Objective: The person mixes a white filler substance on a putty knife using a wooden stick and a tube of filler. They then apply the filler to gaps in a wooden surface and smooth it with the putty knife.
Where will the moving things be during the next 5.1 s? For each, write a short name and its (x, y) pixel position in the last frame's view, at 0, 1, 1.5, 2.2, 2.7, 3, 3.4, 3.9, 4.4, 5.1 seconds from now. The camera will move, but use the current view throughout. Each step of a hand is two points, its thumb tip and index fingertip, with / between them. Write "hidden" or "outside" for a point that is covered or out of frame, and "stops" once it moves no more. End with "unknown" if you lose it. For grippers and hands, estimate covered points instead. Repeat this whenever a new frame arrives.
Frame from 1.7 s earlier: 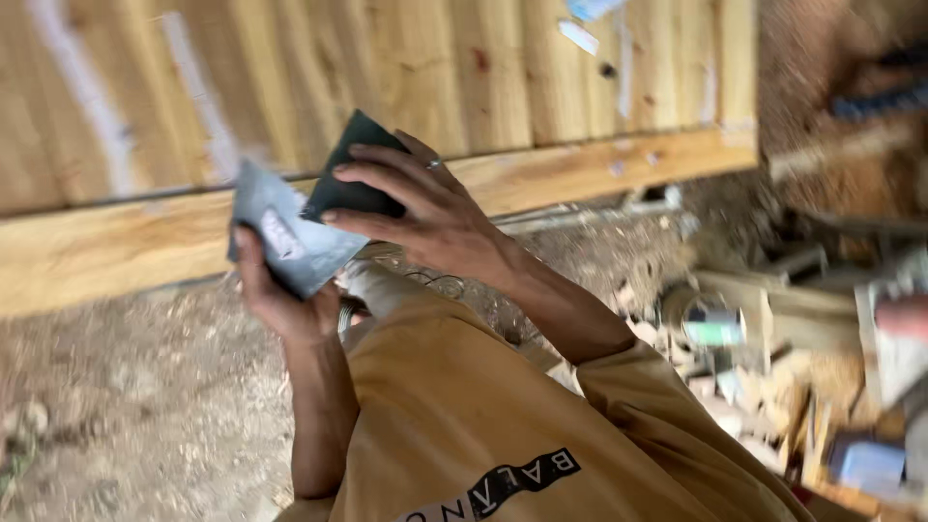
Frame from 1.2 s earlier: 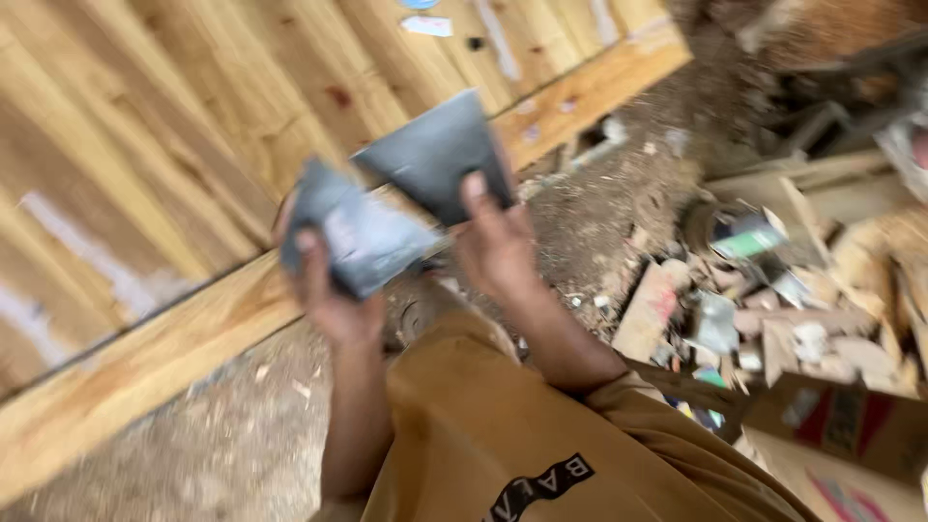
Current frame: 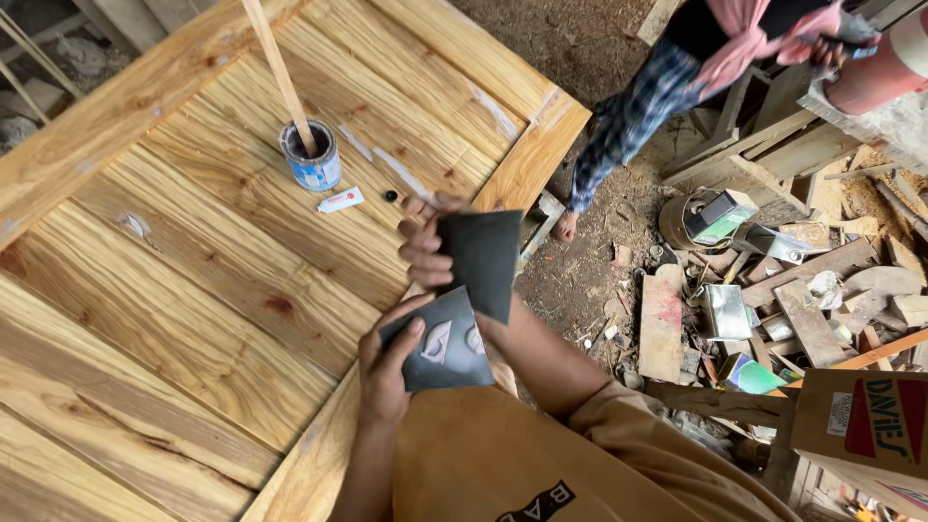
grey metal putty scraper blade: (438, 345) (314, 362) (246, 408) (261, 410) (271, 412) (245, 417) (276, 440) (253, 423) (243, 398) (238, 450)
dark metal putty scraper blade: (481, 258) (410, 282) (370, 347) (324, 331) (354, 304) (358, 285) (339, 318) (357, 234) (225, 307) (239, 274)
left hand: (405, 322)/(415, 296) (263, 369)/(268, 332) (215, 440)/(221, 394) (241, 416)/(251, 383) (240, 394)/(253, 364) (234, 388)/(248, 361) (241, 364)/(256, 335) (220, 448)/(229, 422) (209, 418)/(228, 392) (213, 481)/(226, 462)
right hand: (446, 205)/(422, 221) (416, 265)/(412, 260) (372, 319)/(362, 312) (322, 302)/(319, 306) (353, 273)/(349, 272) (360, 254)/(352, 257) (332, 283)/(330, 281) (351, 225)/(339, 212) (236, 294)/(219, 319) (258, 268)/(257, 288)

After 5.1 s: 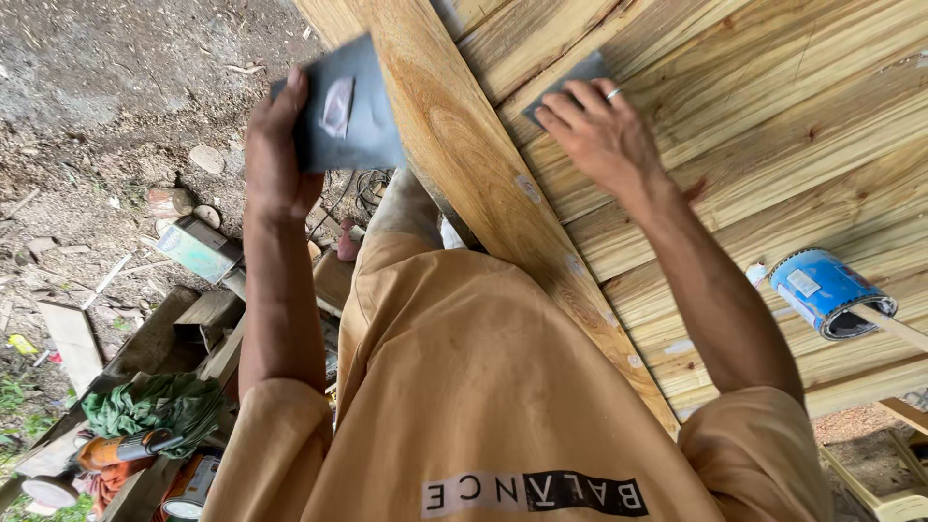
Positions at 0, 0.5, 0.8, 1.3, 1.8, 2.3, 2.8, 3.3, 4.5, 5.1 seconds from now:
grey metal putty scraper blade: (342, 110) (355, 176) (358, 181) (352, 184) (354, 186) (358, 184) (371, 182) (473, 179) (318, 148) (322, 159)
dark metal putty scraper blade: (574, 87) (501, 31) (540, 76) (493, 74) (541, 84) (527, 68) (523, 55) (538, 143) (533, 72) (541, 66)
left hand: (290, 68)/(317, 79) (314, 151)/(333, 160) (317, 149)/(337, 158) (316, 155)/(336, 162) (318, 154)/(336, 161) (321, 158)/(340, 164) (334, 149)/(355, 158) (473, 123)/(482, 154) (252, 134)/(295, 131) (257, 139)/(298, 139)
right hand: (575, 120)/(548, 105) (504, 87)/(484, 53) (519, 102)/(501, 73) (511, 77)/(490, 43) (530, 108)/(508, 87) (526, 120)/(496, 87) (511, 98)/(490, 77) (552, 178)/(512, 172) (532, 109)/(506, 83) (542, 105)/(517, 89)

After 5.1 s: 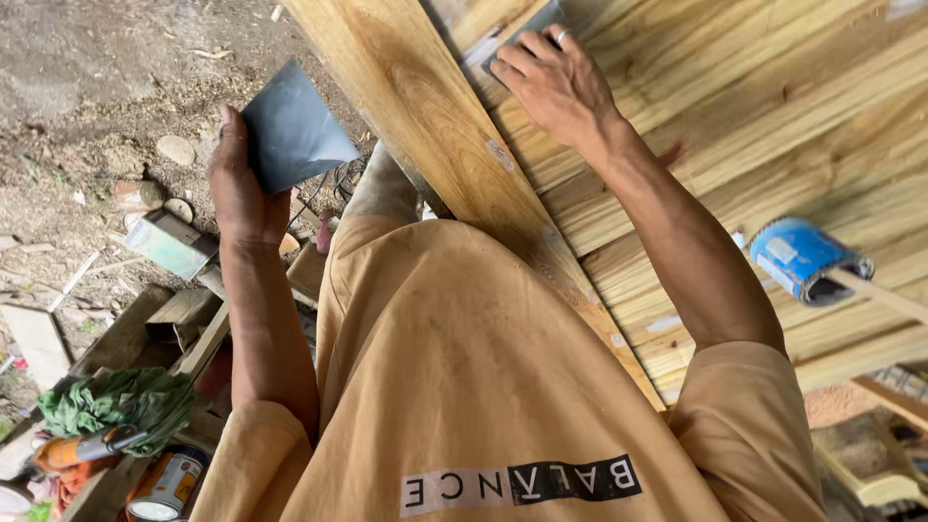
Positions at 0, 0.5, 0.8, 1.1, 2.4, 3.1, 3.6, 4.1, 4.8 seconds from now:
dark metal putty scraper blade: (525, 39) (523, 46) (554, 34) (557, 36) (537, 36) (530, 46) (532, 41) (523, 43) (528, 57)
left hand: (222, 104)/(268, 107) (218, 112)/(266, 113) (211, 123)/(257, 124) (212, 121)/(254, 129) (210, 121)/(256, 134) (215, 119)/(259, 132) (218, 115)/(262, 128) (221, 117)/(260, 132) (237, 113)/(277, 128)
right hand: (525, 81)/(500, 63) (525, 96)/(492, 70) (548, 69)/(518, 47) (563, 78)/(527, 46) (546, 77)/(508, 51) (534, 85)/(505, 59) (531, 93)/(505, 67) (532, 95)/(496, 66) (524, 97)/(501, 61)

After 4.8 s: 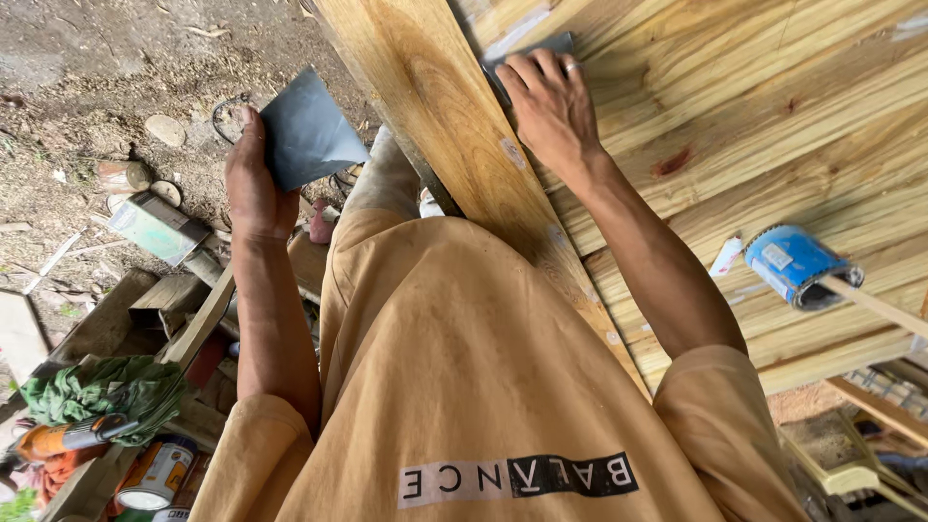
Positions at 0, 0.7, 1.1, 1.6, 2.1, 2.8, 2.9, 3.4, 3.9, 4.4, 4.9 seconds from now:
grey metal putty scraper blade: (309, 132) (330, 120) (484, 142) (558, 288) (569, 218) (519, 281) (510, 335) (501, 223) (562, 261) (518, 274) (545, 294)
dark metal putty scraper blade: (529, 61) (538, 58) (534, 234) (774, 287) (638, 269) (662, 317) (636, 324) (578, 378) (579, 288) (626, 284) (641, 286)
left hand: (237, 112)/(277, 128) (280, 102)/(311, 115) (450, 141)/(481, 112) (543, 245)/(569, 225) (517, 238)/(542, 178) (508, 279)/(530, 252) (518, 287)/(539, 274) (483, 206)/(498, 216) (528, 306)/(532, 242) (511, 295)/(515, 252) (536, 294)/(530, 254)
right hand: (524, 100)/(502, 64) (535, 87)/(513, 60) (554, 252)/(525, 247) (830, 193)/(811, 150) (672, 266)/(656, 234) (665, 316)/(686, 296) (661, 326)/(685, 304) (610, 367)/(622, 349) (604, 289)/(612, 267) (655, 289)/(680, 260) (632, 306)/(684, 278)

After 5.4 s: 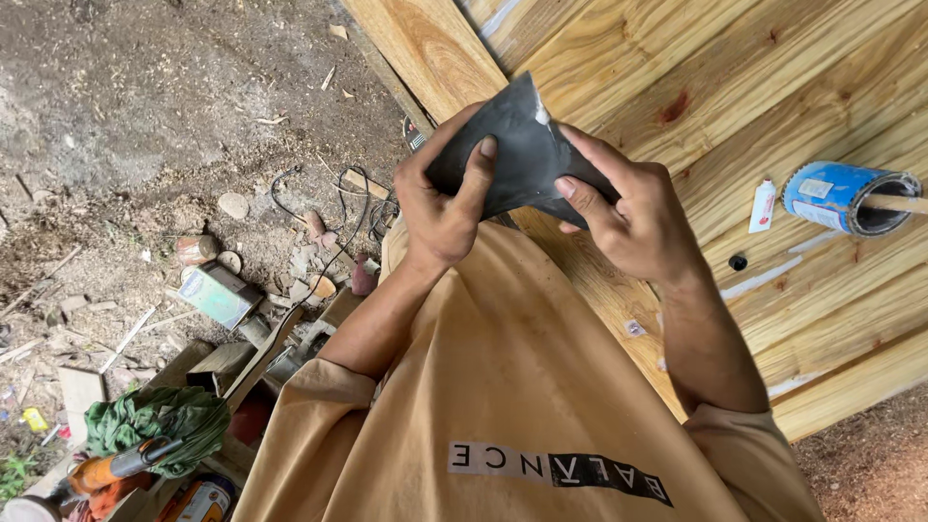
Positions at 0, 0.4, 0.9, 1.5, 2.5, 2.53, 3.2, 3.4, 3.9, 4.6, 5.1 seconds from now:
grey metal putty scraper blade: (500, 149) (542, 244) (504, 127) (557, 241) (498, 165) (509, 169) (492, 125) (524, 118) (434, 150) (344, 182) (353, 174)
dark metal putty scraper blade: (577, 188) (677, 174) (597, 153) (671, 78) (699, 92) (696, 89) (565, 224) (600, 191) (616, 79) outside outside
left hand: (485, 145)/(480, 113) (522, 223)/(537, 193) (486, 122)/(505, 103) (548, 220)/(561, 202) (465, 143)/(478, 120) (469, 151)/(481, 122) (463, 125)/(463, 92) (488, 142)/(484, 92) (440, 155)/(445, 131) (337, 174)/(335, 165) (350, 165)/(350, 155)
right hand: (561, 186)/(553, 133) (680, 71)/(633, 69) (648, 114)/(606, 113) (739, 115)/(699, 53) (770, 133)/(759, 53) (757, 140)/(762, 64) (604, 202)/(586, 170) (637, 175)/(628, 146) (621, 80)/(610, 66) outside outside

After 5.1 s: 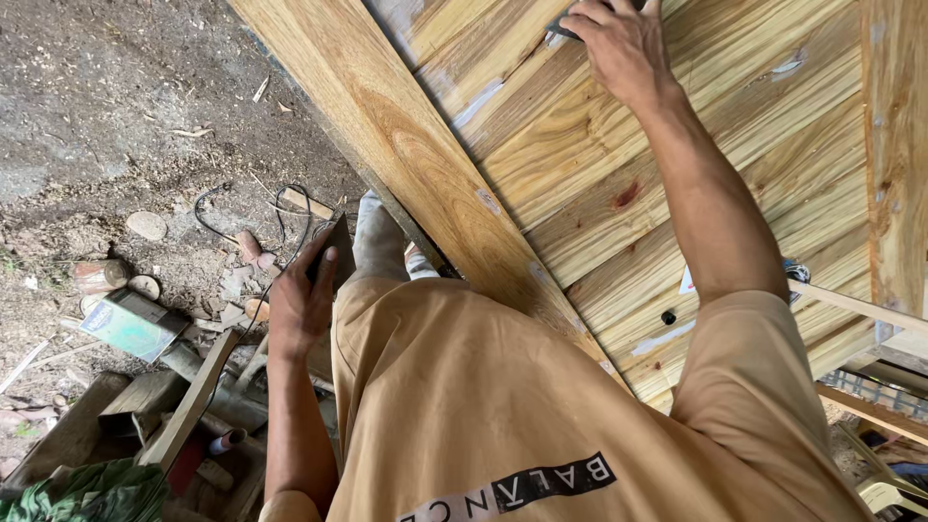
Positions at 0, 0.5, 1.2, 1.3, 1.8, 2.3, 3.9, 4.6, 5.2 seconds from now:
grey metal putty scraper blade: (332, 252) (335, 248) (340, 257) (345, 245) (463, 200) (530, 281) (339, 281) (432, 278) (530, 276)
dark metal putty scraper blade: (577, 23) (571, 26) (557, 45) (541, 53) (511, 227) (628, 214) (611, 11) (567, 117) (558, 332)
left hand: (330, 247)/(326, 228) (328, 244)/(324, 224) (336, 250)/(329, 230) (337, 245)/(329, 227) (461, 204)/(465, 172) (522, 263)/(535, 239) (329, 270)/(325, 258) (303, 315)/(292, 305) (505, 294)/(529, 295)
right hand: (593, 57)/(574, 41) (581, 51)/(568, 21) (572, 72)/(559, 38) (555, 88)/(543, 51) (530, 249)/(503, 235) (636, 143)/(600, 150) (638, 18)/(621, 5) (577, 147)/(571, 123) (577, 363)/(597, 335)

